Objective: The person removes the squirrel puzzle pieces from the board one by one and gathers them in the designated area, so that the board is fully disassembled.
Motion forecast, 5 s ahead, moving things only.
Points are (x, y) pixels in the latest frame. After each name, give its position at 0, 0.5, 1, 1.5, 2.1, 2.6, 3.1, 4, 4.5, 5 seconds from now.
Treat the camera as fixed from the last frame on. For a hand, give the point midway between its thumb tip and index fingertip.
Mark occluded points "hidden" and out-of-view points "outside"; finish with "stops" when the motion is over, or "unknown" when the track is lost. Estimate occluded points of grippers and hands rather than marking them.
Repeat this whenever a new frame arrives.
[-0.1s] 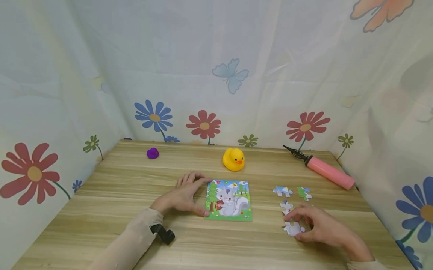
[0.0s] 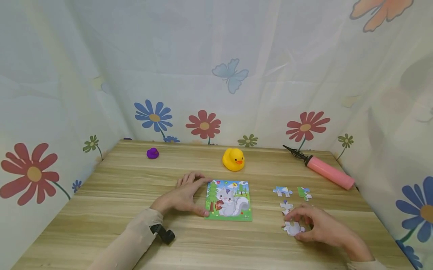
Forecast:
right hand: (283, 225) (283, 225) (280, 204) (261, 185) (237, 176) (232, 179) (232, 187) (232, 193) stops

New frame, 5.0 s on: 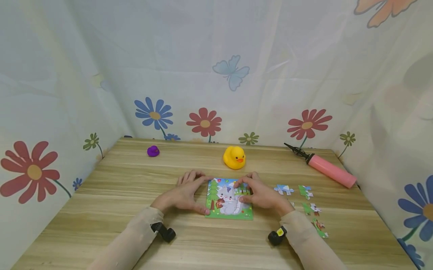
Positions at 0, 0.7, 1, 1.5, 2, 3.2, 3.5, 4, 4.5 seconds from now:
puzzle piece with sun and trees: (241, 187) (241, 187) (241, 186) (241, 186) (241, 185) (266, 176) (266, 181) (262, 187) (262, 188)
right hand: (232, 191) (233, 187) (234, 185) (235, 184) (236, 183) (260, 175) (259, 179) (257, 184) (256, 186)

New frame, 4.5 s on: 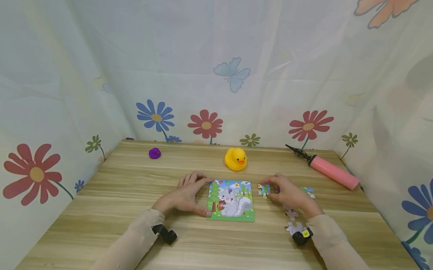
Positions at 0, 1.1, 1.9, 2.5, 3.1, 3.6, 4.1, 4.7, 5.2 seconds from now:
puzzle piece with squirrel tail tip: (242, 200) (242, 200) (242, 200) (243, 199) (242, 199) (242, 198) (242, 198) (244, 194) (255, 186)
right hand: (258, 188) (253, 177) (237, 192) (236, 197) (235, 198) (235, 197) (236, 196) (239, 192) (249, 184)

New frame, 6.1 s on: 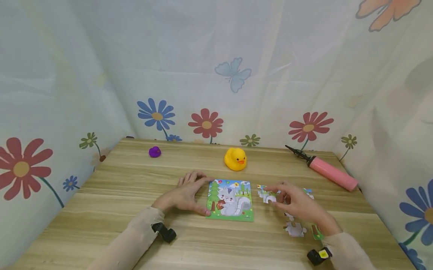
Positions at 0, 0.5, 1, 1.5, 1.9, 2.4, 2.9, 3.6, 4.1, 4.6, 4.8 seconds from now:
puzzle piece with squirrel tail tip: (268, 197) (266, 206) stops
right hand: (262, 195) (260, 204) (258, 205) (258, 205) (259, 205) (260, 191) (248, 190) (238, 199) (237, 206) stops

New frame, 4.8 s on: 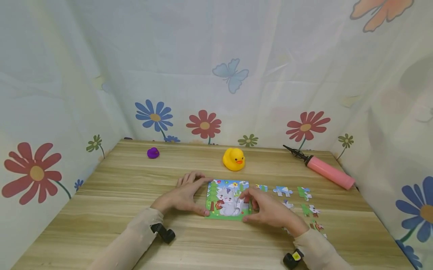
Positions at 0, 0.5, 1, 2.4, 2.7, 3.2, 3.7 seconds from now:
puzzle piece with tail base and grass: (242, 209) (241, 208) (243, 205) (273, 204) (270, 217) (269, 226) (268, 226)
right hand: (237, 206) (236, 206) (237, 202) (266, 202) (264, 215) (262, 223) (261, 222)

